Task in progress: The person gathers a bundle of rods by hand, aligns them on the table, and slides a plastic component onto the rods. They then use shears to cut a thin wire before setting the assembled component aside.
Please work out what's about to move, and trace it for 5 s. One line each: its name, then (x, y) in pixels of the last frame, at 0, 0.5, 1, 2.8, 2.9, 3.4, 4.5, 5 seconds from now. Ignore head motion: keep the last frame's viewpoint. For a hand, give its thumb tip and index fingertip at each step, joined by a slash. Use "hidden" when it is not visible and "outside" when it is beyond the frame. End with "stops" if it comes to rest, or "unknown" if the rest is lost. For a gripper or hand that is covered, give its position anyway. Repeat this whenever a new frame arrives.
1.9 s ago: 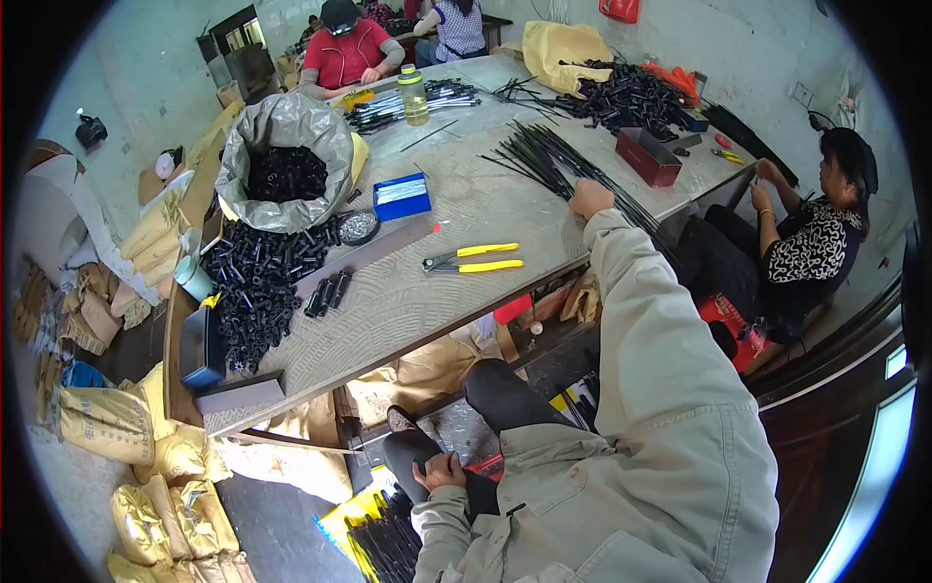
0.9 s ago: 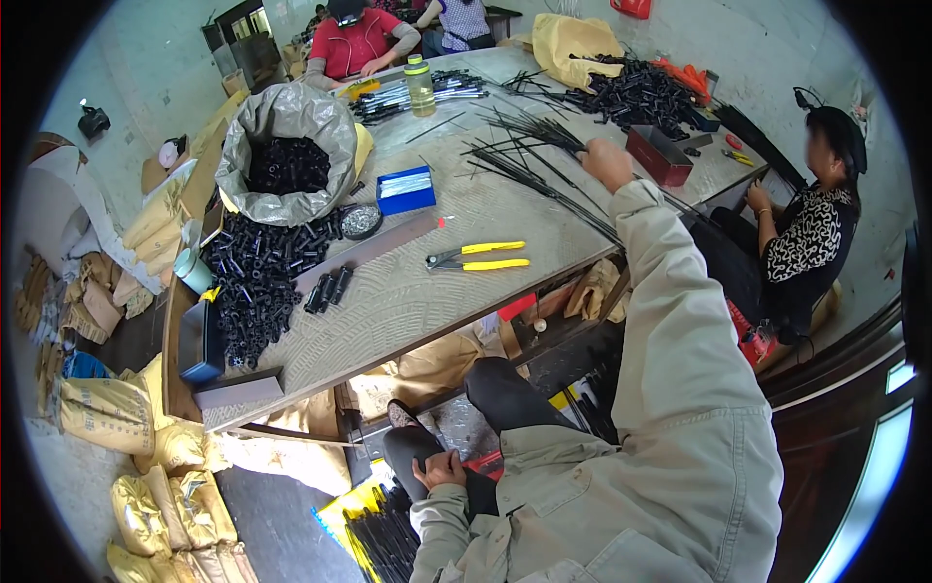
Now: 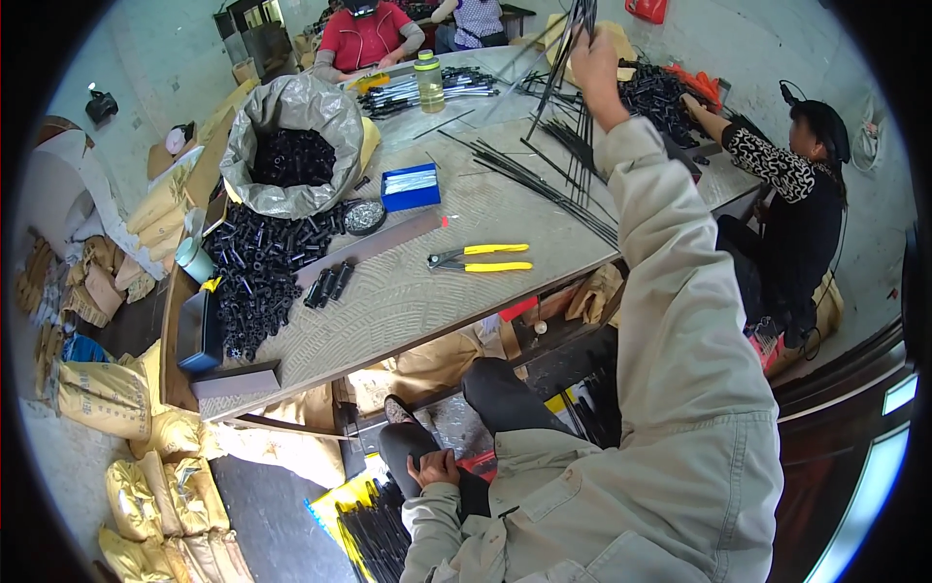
bundle of black umbrella rods: (574, 36) (439, 98) (343, 227) (360, 273) (365, 274) (403, 263) (401, 274) (357, 344)
left hand: (449, 455)/(447, 454) (509, 355)/(508, 326) (331, 198)/(359, 186) (344, 238)/(359, 214) (343, 241)/(362, 214) (418, 232)/(425, 203) (377, 248)/(398, 230) (355, 316)/(351, 295)
right hand: (575, 34)/(583, 41) (489, 124)/(493, 113) (445, 351)/(434, 322) (567, 201)/(575, 201) (567, 199)/(574, 198) (502, 119)/(510, 121) (433, 299)/(424, 302) (422, 385)/(406, 391)

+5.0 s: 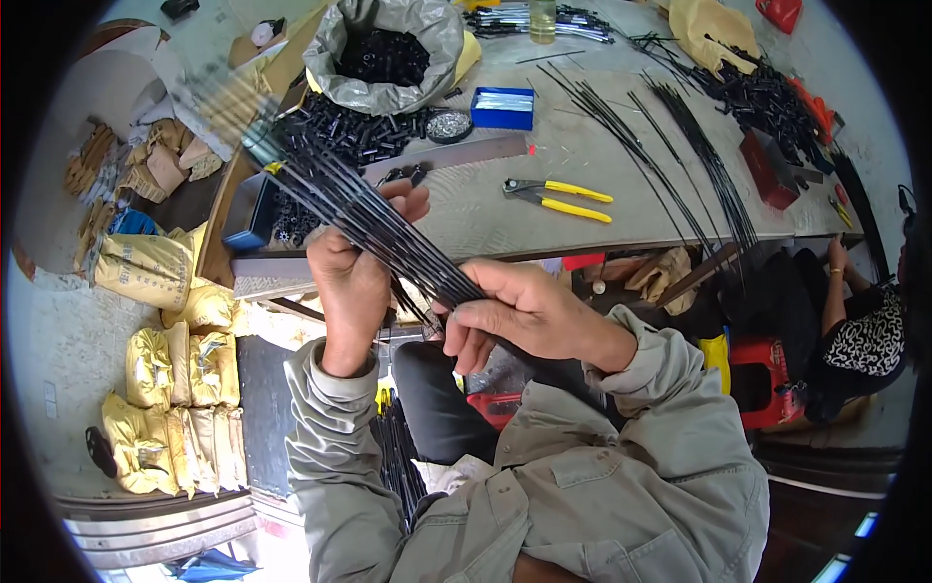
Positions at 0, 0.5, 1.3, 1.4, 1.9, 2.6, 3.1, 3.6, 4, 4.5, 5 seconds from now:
bundle of black umbrella rods: (400, 248) (441, 207) (462, 250) (464, 246) (469, 242) (459, 236) (463, 240) stops
thin silver wire: hidden hidden hidden hidden hidden hidden (503, 101) (468, 144) stops
left hand: (407, 218)/(409, 196) (436, 141)/(453, 118) (478, 281)/(482, 225) (478, 278)/(482, 224) (471, 278)/(484, 218) (473, 270)/(472, 213) (460, 263)/(475, 208) (461, 259)/(471, 203) (454, 257)/(471, 205) unknown
right hand: (460, 309)/(441, 311) (483, 295)/(474, 292) (516, 297)/(507, 287) (508, 225)/(501, 221) (472, 86)/(474, 97) (506, 100)/(509, 96) (513, 103)/(512, 103) (483, 134)/(478, 131) (487, 140)/(477, 138) (472, 139)/(468, 139) (482, 136)/(484, 139)

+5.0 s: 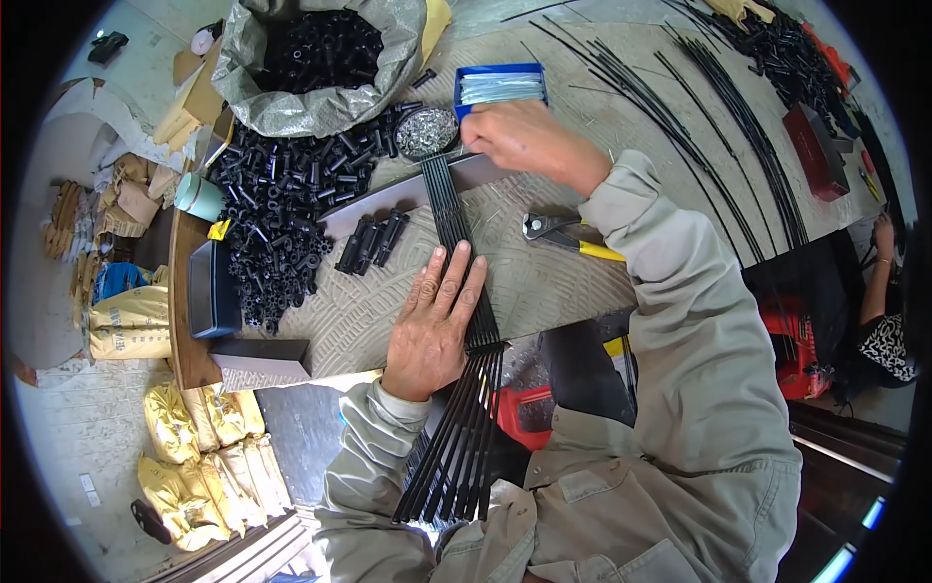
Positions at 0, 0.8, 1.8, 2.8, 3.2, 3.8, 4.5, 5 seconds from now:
bundle of black umbrella rods: (476, 313) (478, 325) hidden (481, 300) (473, 308) (475, 425) (479, 390) (476, 364)
thin silver wire: (457, 152) (459, 137) (443, 162) (436, 160) (422, 192) hidden hidden hidden
thin silver wire: hidden hidden hidden (491, 78) (569, 191) (521, 403) (519, 416) hidden
left hand: (457, 323)/(481, 259) (517, 364)/(487, 277) unknown
right hand: (477, 138)/(481, 140) (479, 123)/(475, 123) (465, 149)/(462, 146) (505, 74)/(504, 73) (564, 173)/(558, 163) (574, 388)/(532, 421) (576, 387)/(549, 427) (543, 469)/(533, 484)

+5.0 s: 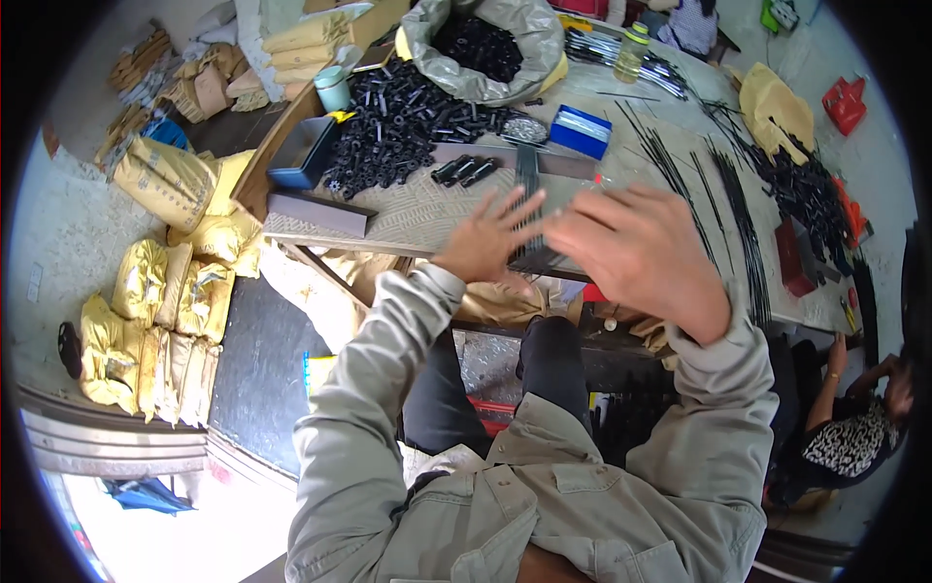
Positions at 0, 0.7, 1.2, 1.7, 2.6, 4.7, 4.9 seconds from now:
bundle of black umbrella rods: (530, 226) (648, 423) (493, 311) (492, 356) (483, 376) (484, 367) (483, 368)
long black plastic runner sleeve: (481, 172) (481, 172) (481, 172) (481, 172) (456, 169) hidden hidden
left hand: (535, 284)/(552, 219) (570, 366)/(547, 330) (479, 360)/(489, 335) (502, 412)/(506, 398) (485, 320)/(497, 328) stops
right hand: (575, 250)/(576, 235) (792, 554)/(799, 542) (506, 432)/(495, 425) (489, 408)/(489, 402) (451, 168)/(441, 163) (406, 162)/(405, 154) (409, 155)/(410, 147)

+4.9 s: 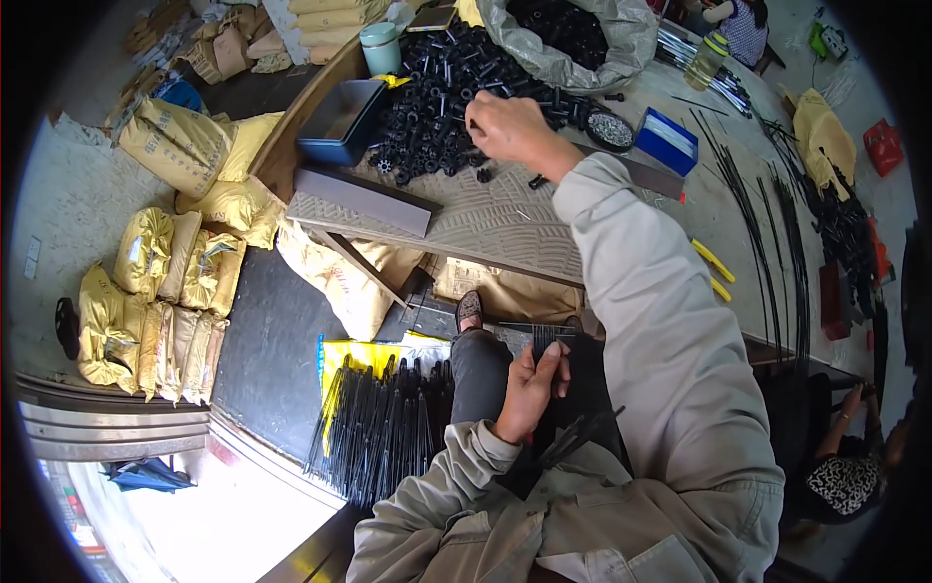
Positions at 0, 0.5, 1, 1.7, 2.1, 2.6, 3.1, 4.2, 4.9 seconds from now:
bundle of black umbrella rods: (550, 401) (552, 404) (556, 429) (587, 450) (586, 463) (585, 460) (582, 456) stops
thin silver wire: hidden hidden (560, 338) (612, 359) (612, 374) (612, 374) (603, 364) (570, 363) (569, 368)
thin silver wire: hidden hidden hidden (607, 369) (607, 382) (606, 381) (601, 373) (568, 377) (567, 376)
long black plastic runner sleeve: hidden hidden (616, 268) (625, 309) (618, 315) (613, 318) (604, 318) (617, 384) (618, 392)
short black plastic notched cap: (475, 125) (464, 132) (583, 283) (600, 339) (593, 350) (593, 346) (586, 348) (551, 355) (552, 363)
left hand: (556, 346)/(565, 353) (557, 350)/(568, 357) (541, 343)/(558, 351) (592, 385)/(586, 372) (591, 400)/(580, 362) (589, 397)/(577, 357) (585, 392)/(574, 359) (559, 391)/(547, 368) (563, 400)/(548, 372)
right hand: (476, 138)/(478, 129) (469, 144)/(467, 136) (584, 289)/(579, 278) (595, 330)/(584, 322) (591, 342)/(586, 335) (583, 338)/(593, 330) (569, 340)/(589, 334) (610, 359)/(584, 353) (609, 364)/(592, 354)

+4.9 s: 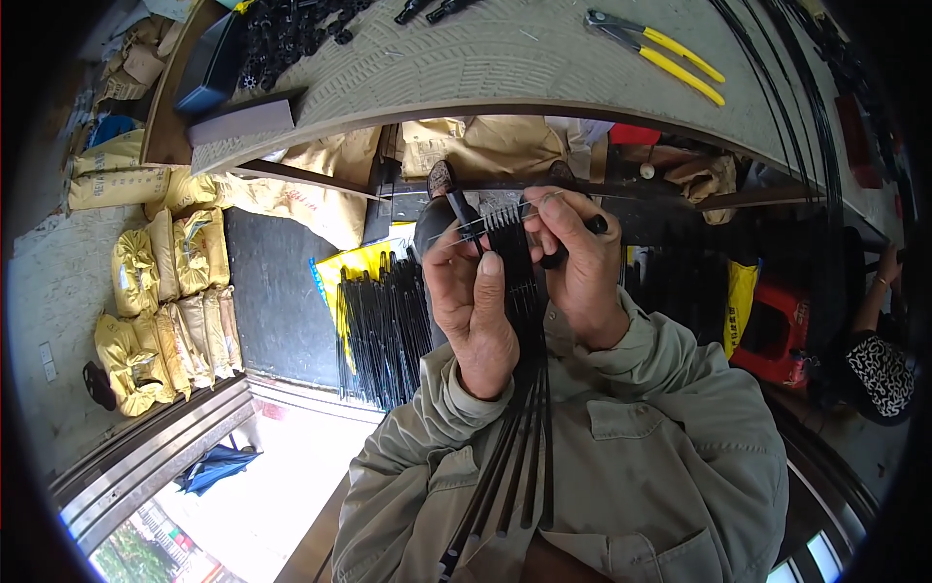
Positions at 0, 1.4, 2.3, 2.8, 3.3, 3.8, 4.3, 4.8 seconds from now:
bundle of black umbrella rods: (527, 343) (527, 343) (520, 343) (507, 354) (498, 352) (506, 346) (494, 353) (500, 352)
thin silver wire: (492, 217) (470, 233) hidden hidden hidden hidden hidden hidden
thin silver wire: (492, 229) (460, 247) (469, 234) (511, 226) (497, 220) (490, 223) (483, 226) (476, 232)
long black plastic runner sleeve: (575, 240) (540, 258) (553, 242) (478, 175) (460, 179) (455, 184) stops
short black plastic notched cap: (465, 216) (446, 228) (457, 221) hidden hidden hidden hidden hidden
left hand: (494, 263)/(464, 229) (450, 267)/(448, 231) (459, 256)/(457, 223) (496, 248)/(495, 224) (488, 242)/(487, 215) (487, 237)/(483, 210) (481, 243)/(477, 216) (462, 256)/(461, 227)
right hand: (550, 202)/(527, 193) (488, 271)/(483, 260) (531, 235)/(529, 216) (466, 200)/(434, 151) (470, 196)/(414, 137) unknown

